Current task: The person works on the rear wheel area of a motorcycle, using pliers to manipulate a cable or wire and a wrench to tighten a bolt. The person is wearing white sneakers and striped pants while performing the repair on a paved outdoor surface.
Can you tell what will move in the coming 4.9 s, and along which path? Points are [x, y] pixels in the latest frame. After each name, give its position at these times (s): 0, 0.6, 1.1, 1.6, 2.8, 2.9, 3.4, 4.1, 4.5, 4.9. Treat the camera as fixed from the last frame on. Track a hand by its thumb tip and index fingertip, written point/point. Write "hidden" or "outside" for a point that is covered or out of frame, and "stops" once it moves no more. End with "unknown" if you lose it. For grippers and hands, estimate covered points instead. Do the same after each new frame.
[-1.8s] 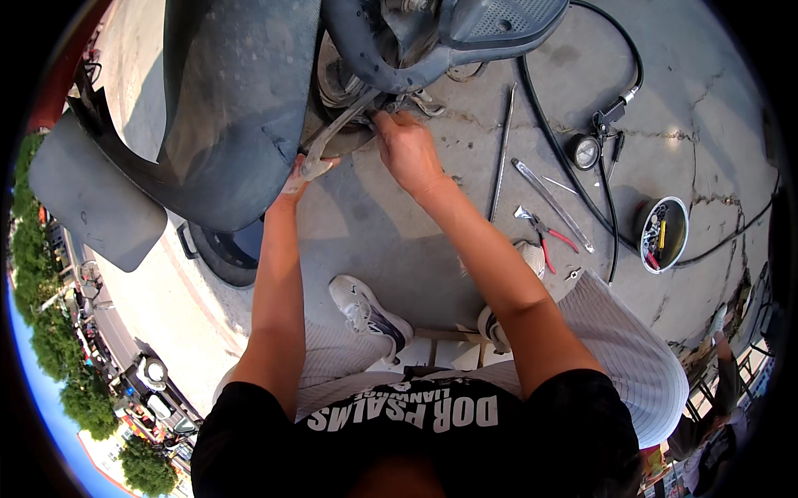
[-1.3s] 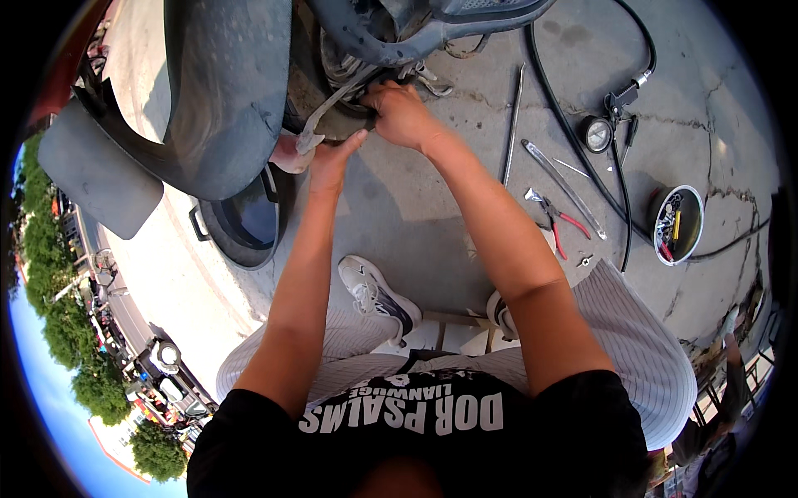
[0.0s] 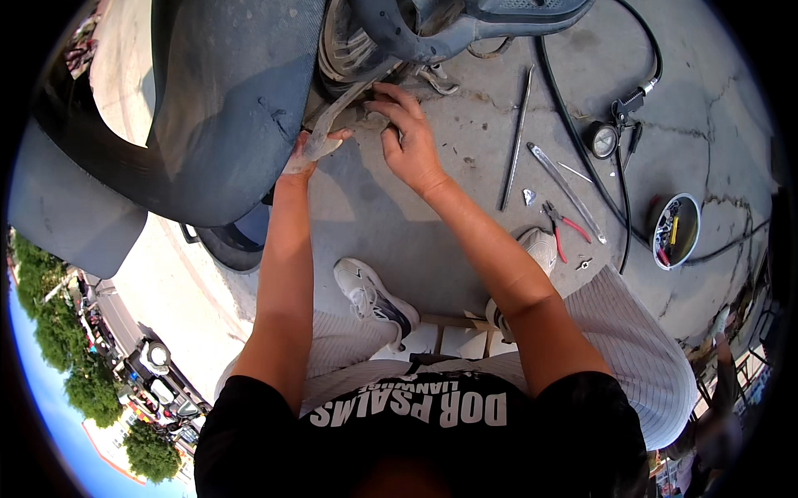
long metal tire lever: [516, 137] [516, 137] [516, 137] [516, 137] [516, 137] [516, 137] [527, 139] [424, 191] [429, 172] [441, 141]
motorcycle rear wheel with black tire: [349, 68] [376, 80] [374, 81] [366, 76] [376, 66] [376, 62] [368, 76] [354, 77] [355, 77] [346, 74]
left hand: [338, 135]/[324, 107] [345, 123]/[333, 96] [331, 132]/[319, 106] [348, 124]/[328, 100] [303, 100]/[285, 89] [309, 107]/[278, 90] [297, 101]/[253, 71] [295, 90]/[251, 66] stops
right hand: [392, 128]/[372, 106] [400, 105]/[399, 106] [367, 84]/[342, 107] [362, 93]/[366, 112] [383, 110]/[392, 115] [451, 146]/[470, 146] [518, 180]/[516, 182] [472, 230]/[467, 205] [477, 212]/[471, 188] [481, 165]/[473, 148]

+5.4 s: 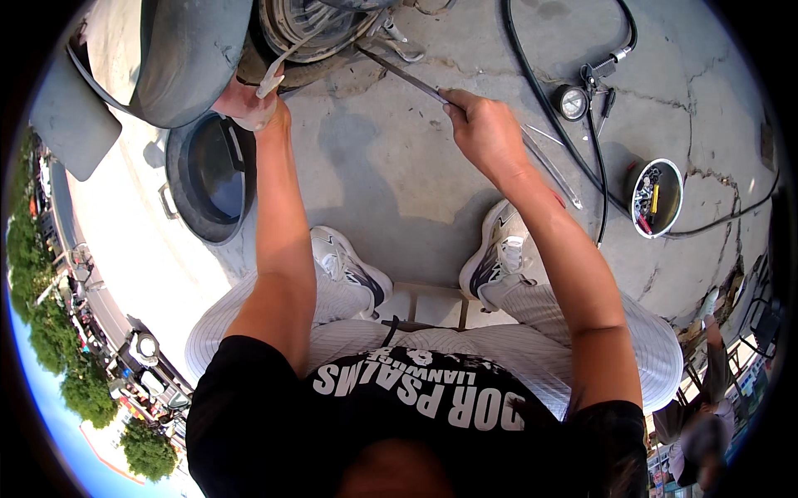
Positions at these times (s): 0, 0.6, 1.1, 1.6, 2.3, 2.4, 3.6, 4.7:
long metal tire lever: [414, 82] [435, 76] [465, 111] [374, 320] [408, 104] [409, 95] [344, 124] [302, 134]
motorcycle rear wheel with black tire: [305, 37] [313, 31] [300, 28] [304, 26] [333, 34] [335, 34] [334, 43] [323, 54]
left hand: [265, 65]/[237, 56] [267, 69]/[263, 65] [263, 64]/[244, 61] [277, 56]/[241, 46] [291, 58]/[248, 46] [293, 57]/[250, 44] [300, 75]/[285, 59] [296, 55]/[259, 44]
right hand: [453, 108]/[446, 98] [460, 101]/[456, 89] [468, 138]/[464, 119] [417, 203]/[409, 165] [466, 133]/[459, 112] [468, 121]/[461, 101] [442, 139]/[437, 119] [419, 137]/[415, 121]

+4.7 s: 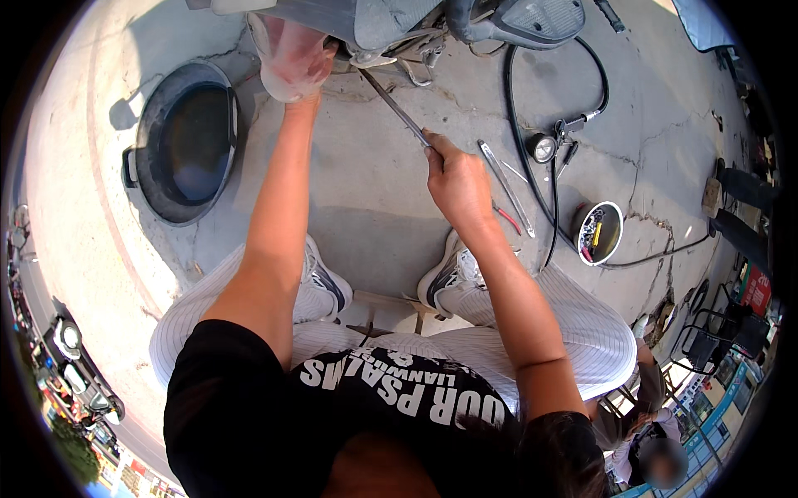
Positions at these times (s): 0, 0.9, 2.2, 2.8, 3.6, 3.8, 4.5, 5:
long metal tire lever: [401, 115] [422, 111] [430, 112] [445, 70] [427, 116] [389, 124] [346, 131] [357, 123]
motorcycle rear wheel with black tire: [364, 55] [369, 46] [382, 38] [384, 40] [375, 50] [365, 60] [359, 67] [360, 59]
left hand: [338, 46]/[312, 22] [332, 49]/[307, 33] [361, 61]/[333, 35] [366, 60]/[344, 41] [358, 62]/[340, 51] [345, 71]/[328, 59] [354, 77]/[331, 60] [349, 55]/[321, 41]
right hand: [433, 152]/[430, 138] [453, 148]/[444, 140] [466, 149]/[461, 130] [479, 88]/[467, 74] [444, 155]/[447, 136] [389, 166]/[392, 164] [326, 174]/[333, 175] [360, 173]/[363, 173]

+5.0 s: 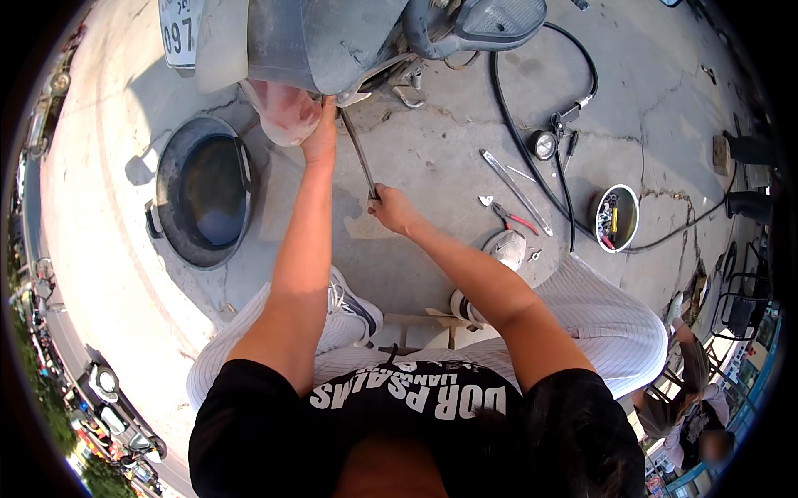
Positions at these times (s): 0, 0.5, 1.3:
long metal tire lever: [360, 154] [435, 101] [381, 90]
motorcycle rear wheel with black tire: [349, 95] [356, 85] [357, 76]
left hand: [337, 93]/[310, 84] [339, 93]/[308, 84] [357, 98]/[328, 83]
right hand: [371, 201]/[375, 200] [495, 144]/[479, 117] [444, 91]/[428, 88]

